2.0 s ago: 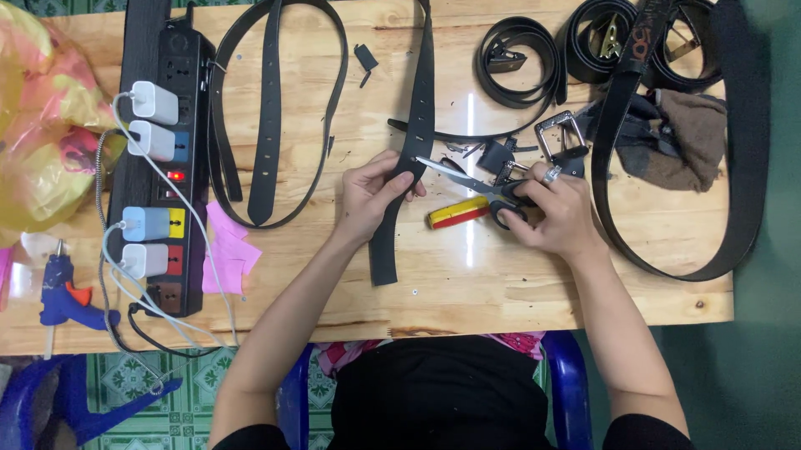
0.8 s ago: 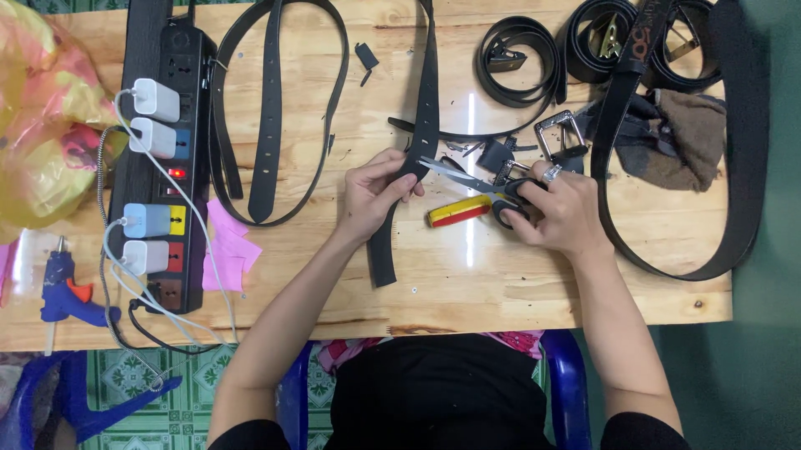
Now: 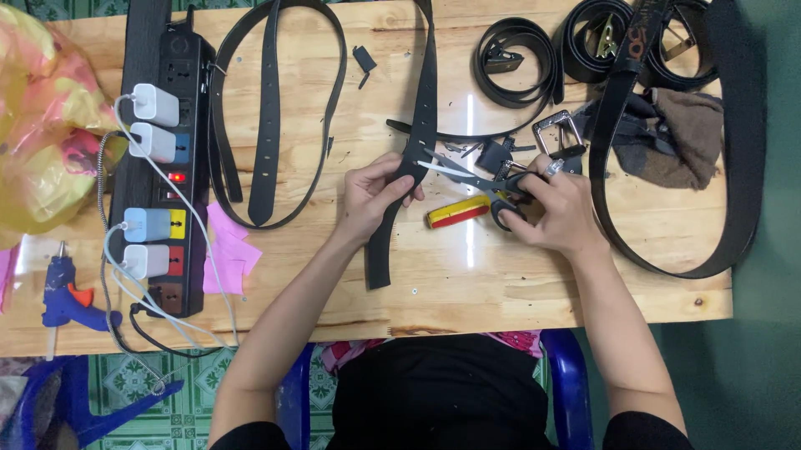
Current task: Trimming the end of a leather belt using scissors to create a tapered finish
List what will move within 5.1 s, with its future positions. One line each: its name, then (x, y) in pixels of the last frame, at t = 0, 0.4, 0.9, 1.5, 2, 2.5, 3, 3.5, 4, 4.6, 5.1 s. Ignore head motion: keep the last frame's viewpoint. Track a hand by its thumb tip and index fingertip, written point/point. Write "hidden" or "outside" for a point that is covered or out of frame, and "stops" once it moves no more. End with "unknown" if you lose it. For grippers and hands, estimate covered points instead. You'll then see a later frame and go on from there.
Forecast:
left hand: (411, 178)/(420, 165) (415, 179)/(421, 164) (414, 180)/(420, 163) (412, 179)/(419, 164) (409, 178)/(415, 164) (408, 178)/(417, 166) (394, 171)/(414, 162) (395, 174)/(414, 162) stops

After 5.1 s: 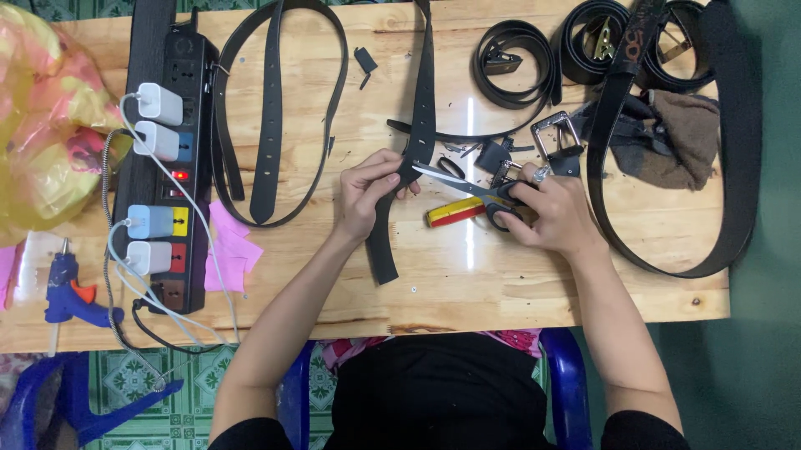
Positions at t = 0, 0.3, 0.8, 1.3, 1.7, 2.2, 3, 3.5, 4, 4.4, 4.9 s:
left hand: (399, 177)/(415, 160) (399, 175)/(415, 160) (394, 173)/(412, 159) (397, 172)/(416, 154) (392, 174)/(412, 160) (392, 174)/(409, 154) (397, 191)/(405, 175) (402, 193)/(403, 182) (398, 184)/(402, 182) stops

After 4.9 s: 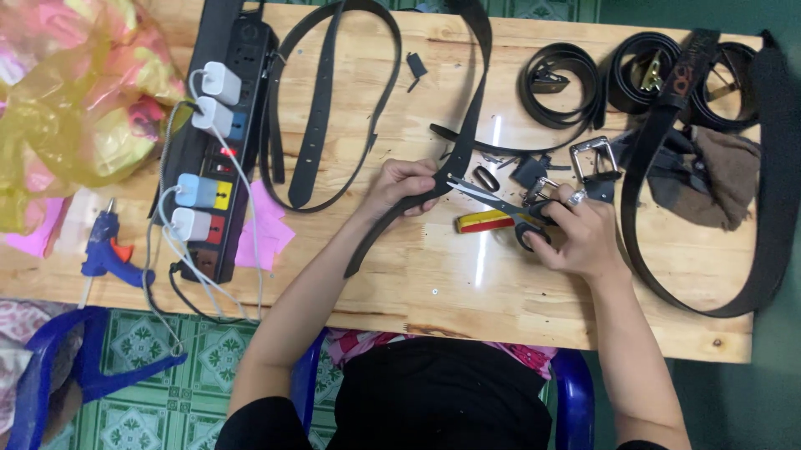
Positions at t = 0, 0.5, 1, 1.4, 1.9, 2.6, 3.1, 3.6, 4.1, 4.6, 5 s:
left hand: (435, 181)/(440, 179) (438, 184)/(442, 180) (435, 179)/(441, 175) (436, 177)/(443, 174) (438, 180)/(442, 175) (439, 180)/(443, 175) (438, 177)/(445, 171) (434, 170)/(447, 167) stops

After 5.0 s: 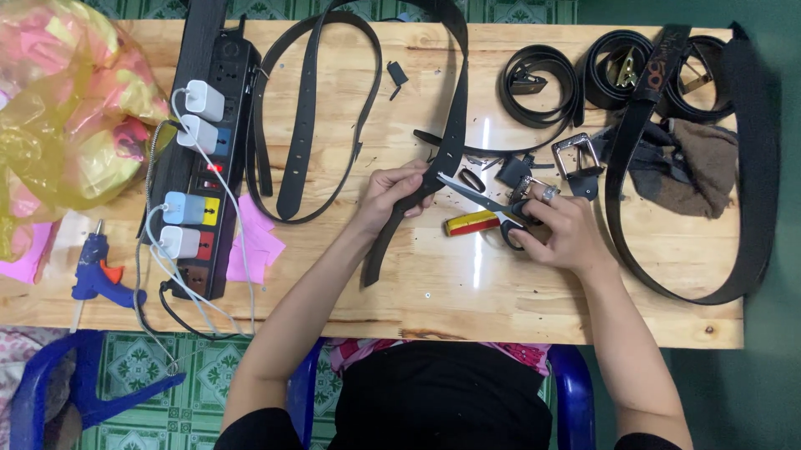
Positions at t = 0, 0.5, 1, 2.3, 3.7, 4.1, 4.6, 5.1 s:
black-handled scissors: (501, 209) (511, 196) (501, 204) (508, 188) (503, 208) stops
right hand: (510, 231)/(530, 222) (518, 221)/(540, 214) (510, 225)/(534, 217) (518, 215)/(542, 205) (517, 230)/(537, 223) (519, 229)/(537, 222) (515, 233)/(537, 223) (517, 232)/(534, 228)

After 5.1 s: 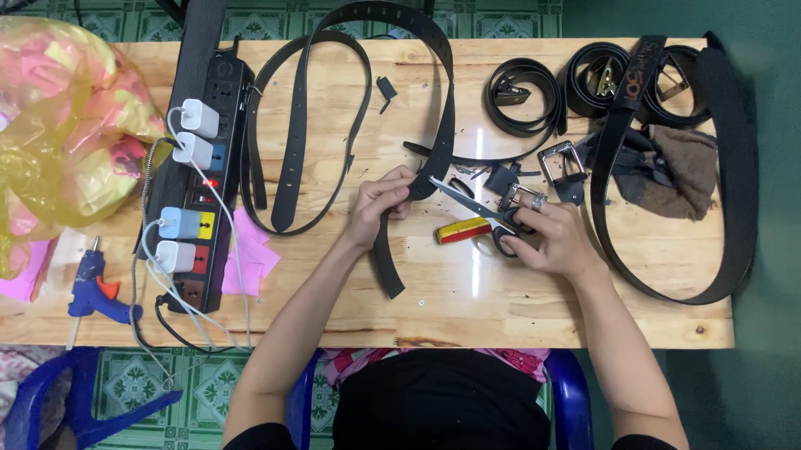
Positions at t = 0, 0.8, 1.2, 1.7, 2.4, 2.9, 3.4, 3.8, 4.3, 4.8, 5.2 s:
right hand: (505, 237)/(522, 233) (499, 238)/(521, 221) (501, 230)/(522, 222) (502, 229)/(523, 225) (504, 233)/(525, 228) (506, 228)/(524, 222) (508, 223)/(531, 218) stops

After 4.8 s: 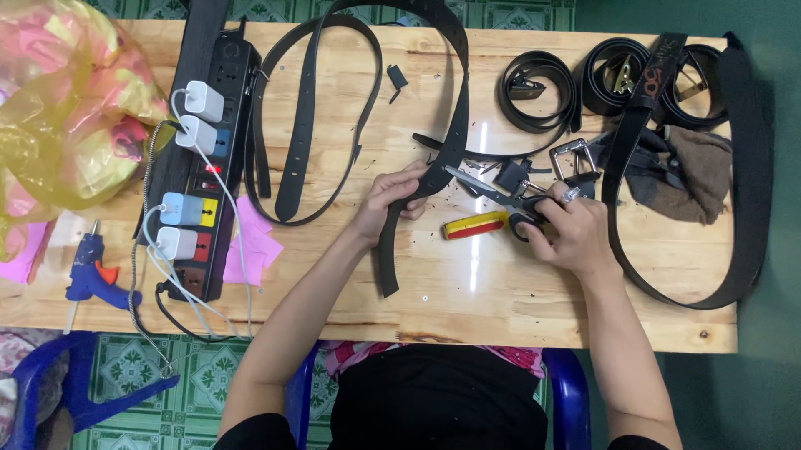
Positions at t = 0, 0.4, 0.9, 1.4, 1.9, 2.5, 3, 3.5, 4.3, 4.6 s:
left hand: (416, 183)/(434, 165) (415, 180)/(437, 163) (416, 181)/(438, 163) (416, 182)/(436, 166) (413, 181)/(434, 165) (416, 186)/(437, 170) (415, 183)/(437, 167) (414, 180)/(441, 167) (392, 205)/(432, 170) (397, 206)/(433, 172)
right hand: (522, 225)/(539, 216) (521, 222)/(537, 215) (515, 224)/(538, 215) (519, 226)/(538, 218) (522, 221)/(536, 214) (519, 226)/(538, 218) (516, 226)/(533, 219) (524, 222)/(542, 222) (512, 234)/(535, 220) (511, 238)/(533, 226)

